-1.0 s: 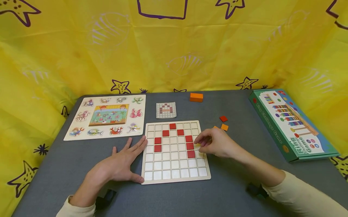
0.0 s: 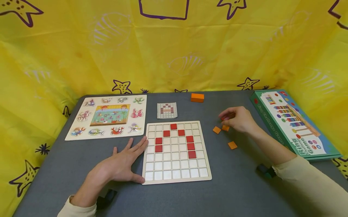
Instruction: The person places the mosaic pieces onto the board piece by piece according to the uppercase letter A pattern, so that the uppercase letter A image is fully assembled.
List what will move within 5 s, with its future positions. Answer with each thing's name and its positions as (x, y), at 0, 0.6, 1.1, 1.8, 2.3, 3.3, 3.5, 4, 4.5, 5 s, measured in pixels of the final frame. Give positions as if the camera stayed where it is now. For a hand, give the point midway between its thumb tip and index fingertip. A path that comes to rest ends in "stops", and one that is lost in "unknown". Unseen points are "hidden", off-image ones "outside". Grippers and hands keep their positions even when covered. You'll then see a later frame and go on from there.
red square mosaic tile: hidden (224, 119) (224, 120) (224, 119) (220, 120) (205, 129) (200, 133) (188, 142) (176, 149) (164, 154)
right hand: (220, 121) (223, 119) (223, 120) (223, 120) (219, 120) (203, 131) (198, 135) (185, 144) (173, 153) (162, 158)

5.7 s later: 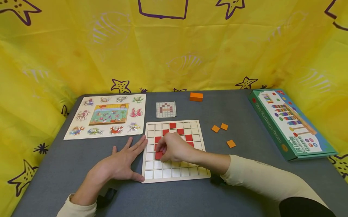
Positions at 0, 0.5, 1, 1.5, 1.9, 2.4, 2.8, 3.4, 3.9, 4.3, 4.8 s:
right hand: (156, 158) (157, 158) (158, 157) (168, 151) (183, 143) (205, 139) (217, 141) (230, 145) (230, 146) (229, 146) (227, 144)

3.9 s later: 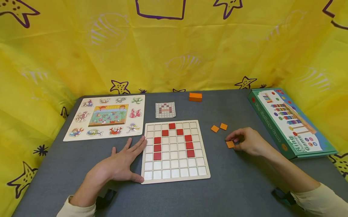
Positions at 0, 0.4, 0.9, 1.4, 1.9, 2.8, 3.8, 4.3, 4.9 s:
orange square mosaic tile: (230, 144) (229, 144) (227, 143) (219, 141) (208, 141) (189, 142) (170, 146) (167, 147) (165, 147)
right hand: (229, 146) (229, 145) (227, 144) (219, 142) (207, 142) (188, 143) (170, 149) (165, 150) (164, 149)

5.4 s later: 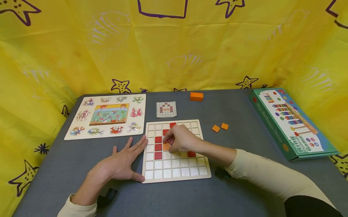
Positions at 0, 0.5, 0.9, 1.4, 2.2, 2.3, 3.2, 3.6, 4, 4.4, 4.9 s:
orange square mosaic tile: (225, 126) (225, 126) (225, 126) (225, 126) hidden hidden (224, 126) (225, 126) (223, 125) (219, 125) (211, 126)
right hand: (165, 149) (167, 148) (172, 143) (185, 137) (212, 128) (213, 127) (224, 128) (224, 127) (222, 127) (218, 126) (210, 127)

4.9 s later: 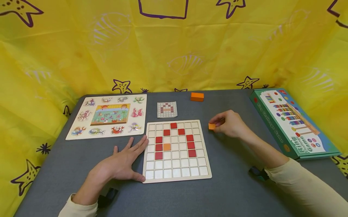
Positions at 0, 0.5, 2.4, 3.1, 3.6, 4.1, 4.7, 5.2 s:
orange square mosaic tile: (212, 127) (202, 129) (175, 146) stops
right hand: (211, 128) (200, 131) (175, 149) (173, 149) (181, 140) (196, 133) (211, 129) (215, 130)

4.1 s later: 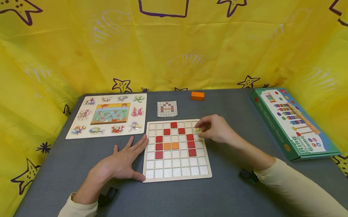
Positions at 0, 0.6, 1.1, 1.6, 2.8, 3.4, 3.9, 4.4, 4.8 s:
orange square mosaic tile: (217, 128) (217, 128) (217, 128) (217, 128) (212, 129) (205, 132) (197, 137) (190, 142) (186, 144)
right hand: (196, 133) (211, 129) (216, 130) (216, 130) (211, 130) (203, 134) (196, 139) (189, 144) (186, 146)

